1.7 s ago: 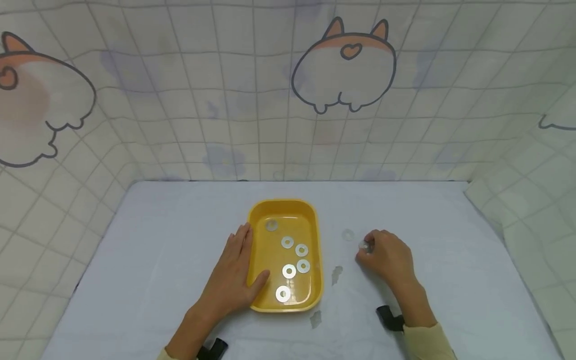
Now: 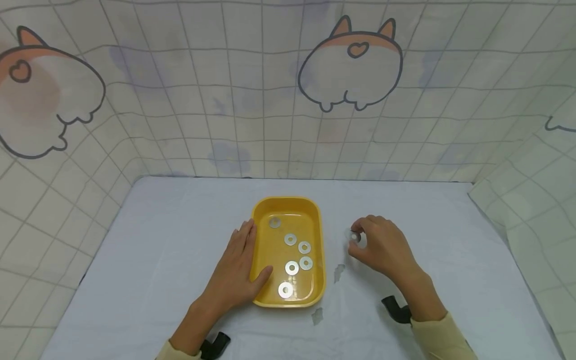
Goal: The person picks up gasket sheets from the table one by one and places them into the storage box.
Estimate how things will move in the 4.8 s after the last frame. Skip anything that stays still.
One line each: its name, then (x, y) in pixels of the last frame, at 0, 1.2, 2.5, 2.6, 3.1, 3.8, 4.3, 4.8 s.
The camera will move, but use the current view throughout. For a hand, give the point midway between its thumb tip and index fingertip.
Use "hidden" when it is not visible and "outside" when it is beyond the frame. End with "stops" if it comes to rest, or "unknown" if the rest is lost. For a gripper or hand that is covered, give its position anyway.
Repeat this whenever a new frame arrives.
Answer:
silver metal washer: (355, 237) (334, 235) (298, 236) (295, 237) (284, 243) (276, 253) stops
right hand: (351, 237) (333, 235) (300, 237) (297, 237) (284, 243) (280, 242) (299, 237) (326, 227)

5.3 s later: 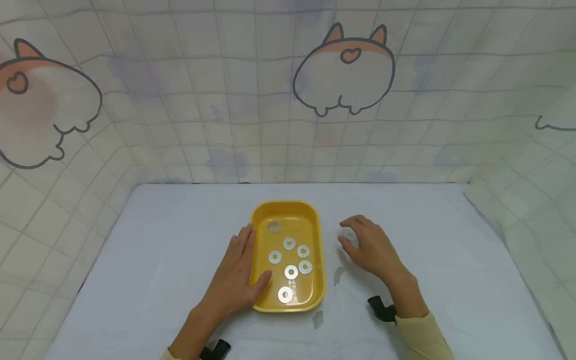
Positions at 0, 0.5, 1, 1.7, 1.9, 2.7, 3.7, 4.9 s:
right hand: (337, 231) (343, 232) (341, 238) (346, 239) (346, 239) (350, 245) (346, 242) (337, 239)

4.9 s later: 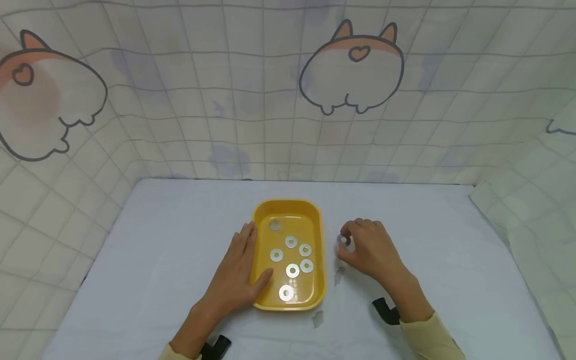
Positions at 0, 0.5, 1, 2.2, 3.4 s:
silver metal washer: (342, 240) (336, 236) (329, 234) (299, 227) (276, 226)
right hand: (340, 239) (333, 235) (323, 234) (297, 228) (276, 227)

